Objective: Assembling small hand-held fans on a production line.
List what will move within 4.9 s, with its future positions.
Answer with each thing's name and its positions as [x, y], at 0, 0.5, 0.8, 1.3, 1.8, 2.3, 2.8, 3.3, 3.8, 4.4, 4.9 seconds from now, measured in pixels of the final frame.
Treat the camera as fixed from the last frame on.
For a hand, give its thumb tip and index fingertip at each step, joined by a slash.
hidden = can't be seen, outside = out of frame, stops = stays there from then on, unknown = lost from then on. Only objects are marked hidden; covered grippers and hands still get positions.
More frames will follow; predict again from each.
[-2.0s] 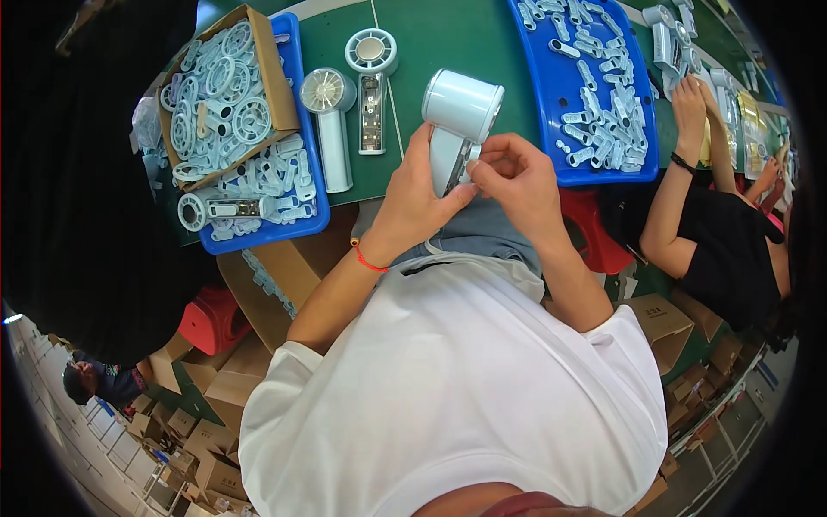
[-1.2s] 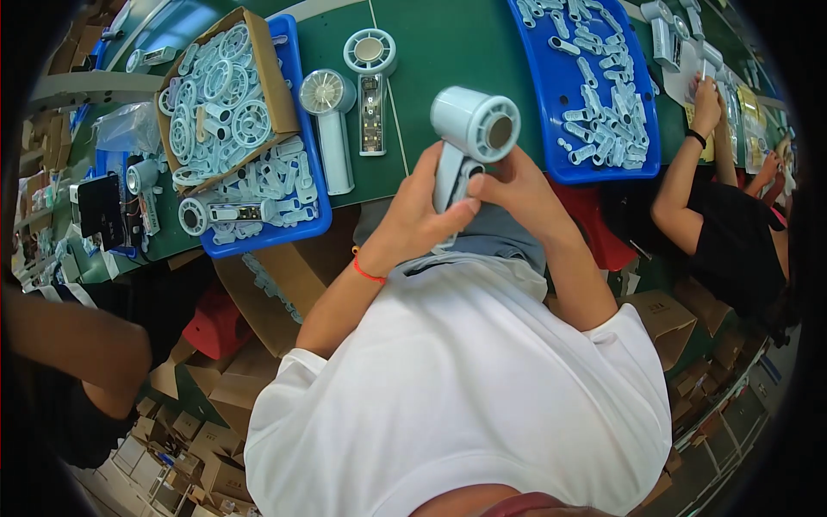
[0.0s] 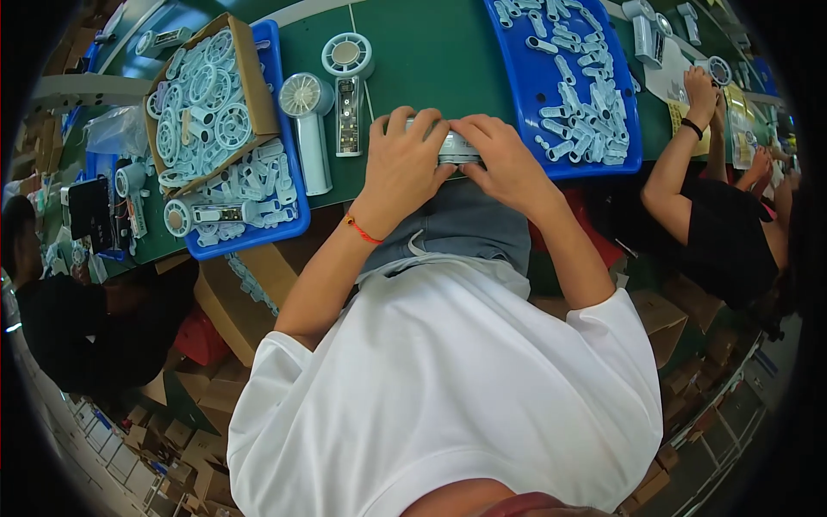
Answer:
light blue hand-held fan: [446, 142] [453, 143] [451, 143] [452, 145] [413, 68] outside outside outside outside hidden hidden
light blue hand-held fan: hidden hidden hidden hidden hidden outside outside [323, 1] [429, 110] [439, 113] [438, 113]
small light blue handle cover: hidden hidden hidden hidden hidden hidden [534, 106] [466, 131] [456, 138] [451, 147] [446, 143]
left hand: [448, 166]/[447, 128] [450, 160]/[452, 130] [447, 151]/[451, 130] [446, 154]/[450, 130] [444, 84]/[419, 60] outside outside [412, 35]/[370, 7] [460, 168]/[413, 102] [456, 167]/[415, 104] [449, 164]/[430, 122]
right hand: [467, 168]/[454, 125] [470, 166]/[464, 126] [468, 165]/[463, 125] [467, 164]/[465, 128] [470, 124]/[470, 81] [538, 120]/[536, 110] [532, 112]/[534, 102] [477, 137]/[466, 119] [462, 143]/[460, 119] [458, 143]/[462, 134] [447, 143]/[450, 129]

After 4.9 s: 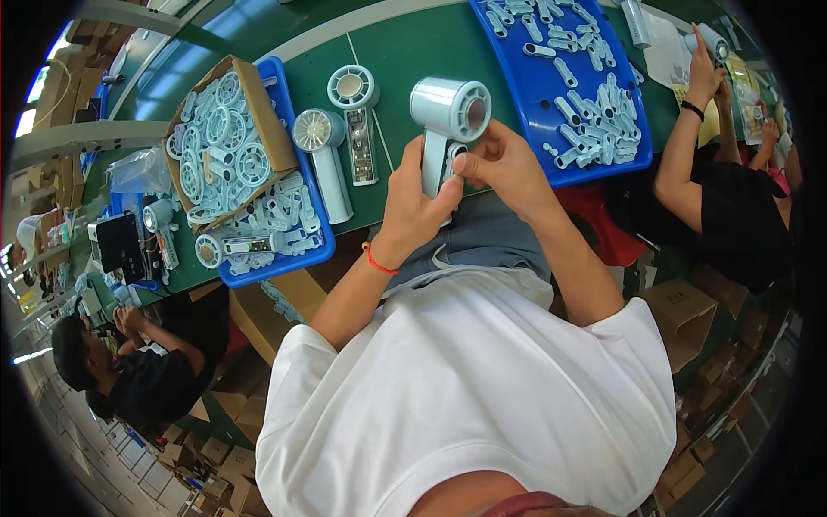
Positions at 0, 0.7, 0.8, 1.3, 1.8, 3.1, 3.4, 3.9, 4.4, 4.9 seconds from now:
light blue hand-held fan: [445, 133] [471, 139] [458, 125] [460, 156] [464, 155] [404, 97] [389, 29] outside stops
light blue hand-held fan: hidden hidden hidden hidden hidden outside outside outside outside [365, 163]
small light blue handle cover: [455, 162] hidden hidden hidden hidden hidden [386, 63] hidden hidden hidden
small light blue handle cover: hidden hidden hidden hidden hidden hidden hidden [548, 149] [473, 151] [446, 163]
left hand: [460, 182]/[438, 142] [454, 224]/[460, 220] [485, 243]/[493, 241] [462, 177]/[460, 137] [459, 165]/[457, 140] [358, 116]/[418, 87] [406, 77]/[372, 29] outside outside [407, 191]/[378, 157]
right hand: [455, 162]/[458, 146] [436, 141]/[438, 119] [435, 145]/[436, 112] [482, 170]/[463, 132] [481, 173]/[465, 135] [550, 101]/[554, 80] [555, 105]/[551, 92] [548, 145]/[543, 129] [482, 150]/[482, 132] [458, 166]/[446, 154]

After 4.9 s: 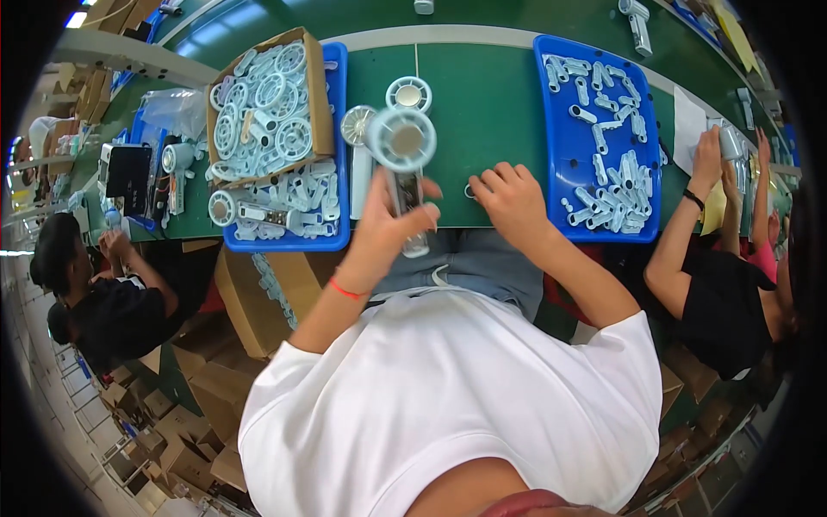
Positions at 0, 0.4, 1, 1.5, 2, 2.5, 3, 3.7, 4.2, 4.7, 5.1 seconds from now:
light blue hand-held fan: [404, 171] [445, 164] [463, 172] [471, 175] [478, 177] [487, 174] [488, 180] [479, 169] [453, 167] [463, 165] [460, 165]
small light blue handle cover: [473, 191] [486, 198] [480, 201] [479, 207] [480, 204] [494, 205] [494, 214] [487, 207] [519, 169] [493, 196] [481, 198]
left hand: [440, 208]/[420, 169] [467, 211]/[451, 164] [483, 226]/[456, 165] [480, 225]/[458, 171] [481, 225]/[470, 191] [490, 233]/[475, 180] [488, 245]/[473, 171] [492, 232]/[469, 166] [470, 216]/[459, 179] [481, 219]/[464, 162] [475, 212]/[461, 162]
right hand: [483, 197]/[475, 183] [487, 205]/[485, 180] [482, 207]/[487, 187] [481, 205]/[490, 197] [476, 206]/[483, 188] [486, 209]/[490, 187] [493, 204]/[496, 211] [482, 184]/[486, 193] [512, 174]/[517, 163] [499, 199]/[499, 174] [489, 199]/[490, 189]

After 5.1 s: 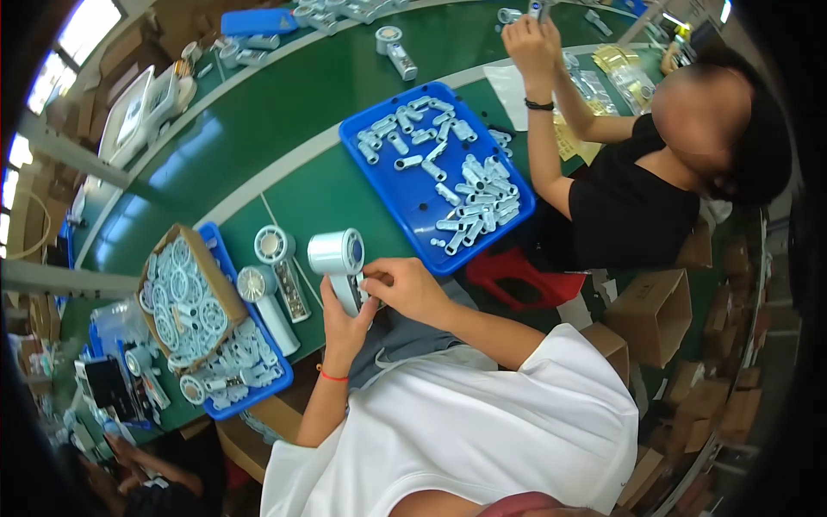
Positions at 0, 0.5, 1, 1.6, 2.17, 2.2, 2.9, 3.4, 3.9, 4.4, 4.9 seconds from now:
light blue hand-held fan: [341, 269] [346, 269] [342, 270] [357, 264] [357, 267] [357, 267] [373, 286] [367, 266] [382, 252] [345, 282] [352, 263]
small light blue handle cover: [362, 287] [369, 288] [362, 287] [376, 283] [374, 287] [373, 287] [379, 307] [372, 299] [366, 291] [361, 285] [364, 284]
left hand: [370, 298]/[336, 268] [378, 298]/[343, 270] [375, 299]/[337, 272] [383, 298]/[344, 268] [381, 301]/[353, 277] [381, 301]/[354, 278] [382, 324]/[378, 292] [372, 312]/[334, 275] [343, 294]/[346, 290] [346, 313]/[330, 291] [378, 308]/[328, 269]
right hand: [366, 285]/[365, 276] [372, 285]/[372, 276] [370, 289]/[368, 277] [374, 283]/[380, 274] [370, 284]/[383, 282] [369, 284]/[382, 283] [374, 307]/[358, 263] [361, 303]/[359, 266] [357, 266]/[353, 258] [348, 293]/[339, 287] [367, 271]/[334, 259]

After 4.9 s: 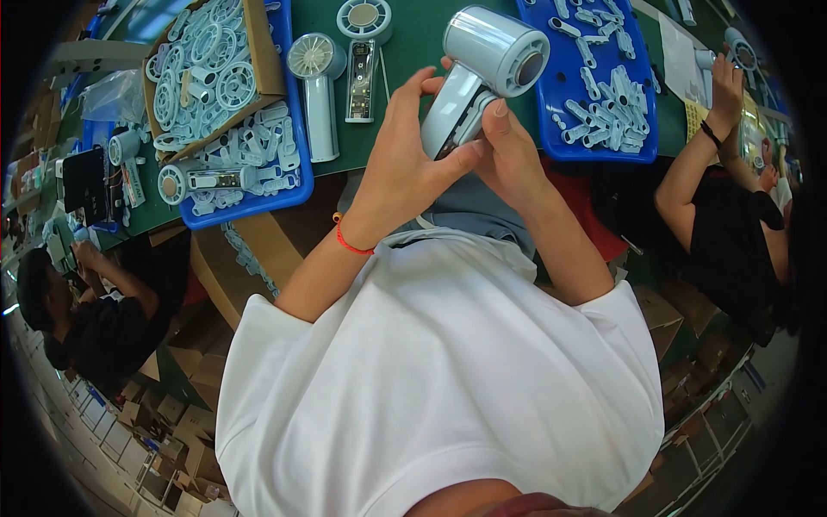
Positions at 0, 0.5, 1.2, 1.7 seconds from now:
light blue hand-held fan: [476, 80] [456, 127] [459, 99] [423, 119]
left hand: [478, 152]/[430, 76] [444, 147]/[448, 107] [445, 141]/[432, 101] [446, 184]/[429, 171]
right hand: [512, 95]/[446, 67] [472, 146]/[451, 99] [479, 109]/[463, 70] [456, 145]/[448, 91]

